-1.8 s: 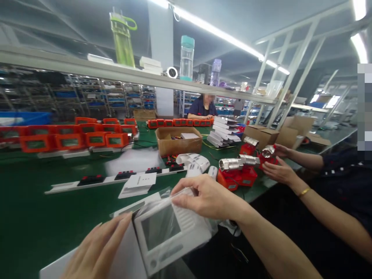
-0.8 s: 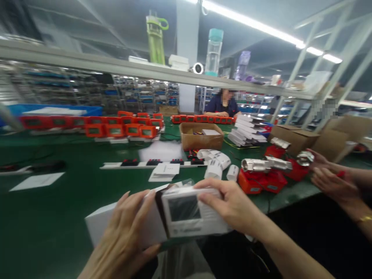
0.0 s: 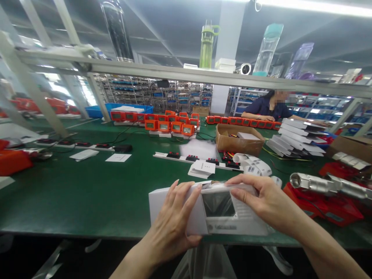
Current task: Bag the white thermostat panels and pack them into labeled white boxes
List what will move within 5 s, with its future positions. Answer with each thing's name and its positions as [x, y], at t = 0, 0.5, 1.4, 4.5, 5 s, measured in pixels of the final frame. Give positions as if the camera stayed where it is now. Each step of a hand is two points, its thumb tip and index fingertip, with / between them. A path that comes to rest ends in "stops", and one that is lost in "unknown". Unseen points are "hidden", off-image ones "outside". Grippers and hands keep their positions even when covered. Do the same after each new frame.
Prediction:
bagged white thermostat panel: [232, 211] [230, 217] [211, 206] hidden hidden
right hand: [232, 189]/[225, 189] [238, 206]/[228, 202] [233, 204]/[227, 191] unknown

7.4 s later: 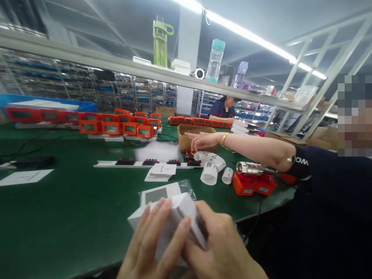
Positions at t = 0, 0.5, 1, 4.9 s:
white cardboard box: [170, 225] [217, 200] [236, 191] [225, 179]
bagged white thermostat panel: [163, 194] [163, 194] [163, 194] [160, 210]

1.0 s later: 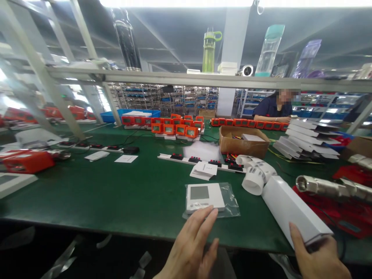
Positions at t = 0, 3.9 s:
white cardboard box: [294, 211] [279, 192]
bagged white thermostat panel: [205, 198] [202, 205]
left hand: [209, 239]/[216, 214] [192, 207]/[184, 181]
right hand: [293, 226]/[309, 234] [284, 135]/[286, 135]

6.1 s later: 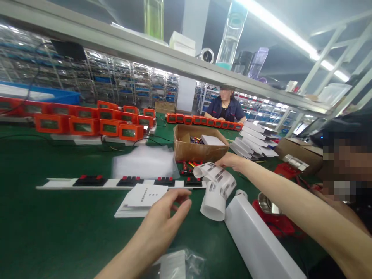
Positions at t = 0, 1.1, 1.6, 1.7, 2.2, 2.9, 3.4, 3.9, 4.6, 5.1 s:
curled strip of barcode labels: [217, 186] [212, 179] [212, 178] [212, 178] [212, 179] [214, 182] [215, 182] [215, 189] [217, 186] [217, 186]
small barcode sticker: hidden hidden hidden hidden hidden hidden [210, 156] [221, 147] [194, 156] hidden
left hand: [191, 199]/[192, 195] [201, 164]/[201, 152] [199, 163]/[197, 149] [198, 162]/[195, 148] [198, 156]/[197, 148] [212, 159]/[211, 155] [204, 156]/[209, 155] [211, 158]/[201, 152] [191, 161]/[189, 163] unknown
right hand: [212, 157]/[213, 157] [224, 174]/[221, 174] [226, 175]/[222, 176] [226, 175]/[223, 176] [224, 175]/[222, 176] [214, 156]/[212, 154] [215, 155]/[213, 156] [226, 145]/[227, 147] [259, 127]/[257, 129] [267, 120]/[265, 122]

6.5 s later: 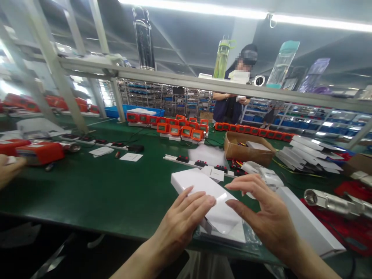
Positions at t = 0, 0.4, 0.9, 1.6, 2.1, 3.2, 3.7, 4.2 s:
bagged white thermostat panel: [228, 231] [228, 231] [228, 231] [228, 231] [226, 229] [223, 225] [223, 224] [232, 227]
white cardboard box: [205, 198] [208, 201] [205, 200] [203, 201] [198, 200] [162, 217] [173, 217] [184, 217]
small barcode sticker: [221, 198] [225, 209] [233, 211] [219, 222] [215, 221] [175, 226] hidden hidden
left hand: [196, 213]/[213, 203] [199, 218]/[218, 210] [197, 229]/[209, 222] [198, 234]/[211, 227] [194, 236]/[208, 227] [151, 239]/[164, 223] unknown
right hand: [228, 200]/[227, 189] [235, 207]/[233, 209] [236, 206]/[239, 214] [224, 216]/[228, 222] [216, 221]/[222, 215] [235, 236]/[236, 216] [235, 234]/[236, 217] [241, 233]/[243, 221]

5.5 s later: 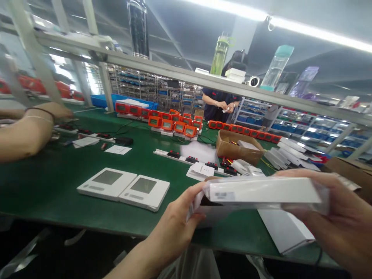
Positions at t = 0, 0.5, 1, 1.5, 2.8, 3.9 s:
bagged white thermostat panel: [262, 192] [223, 191] hidden hidden hidden hidden
white cardboard box: [214, 211] [210, 211] [206, 204] [207, 199] [205, 194] [208, 192]
left hand: [199, 212]/[207, 184] [200, 211]/[207, 183] [192, 208]/[196, 182] [199, 194]/[208, 187] [209, 173]/[206, 164] [206, 175]/[205, 169]
right hand: [282, 202]/[277, 179] [227, 198]/[224, 182] [228, 199]/[224, 182] [214, 192]/[206, 180] [212, 184]/[206, 171] [222, 182]/[213, 170]

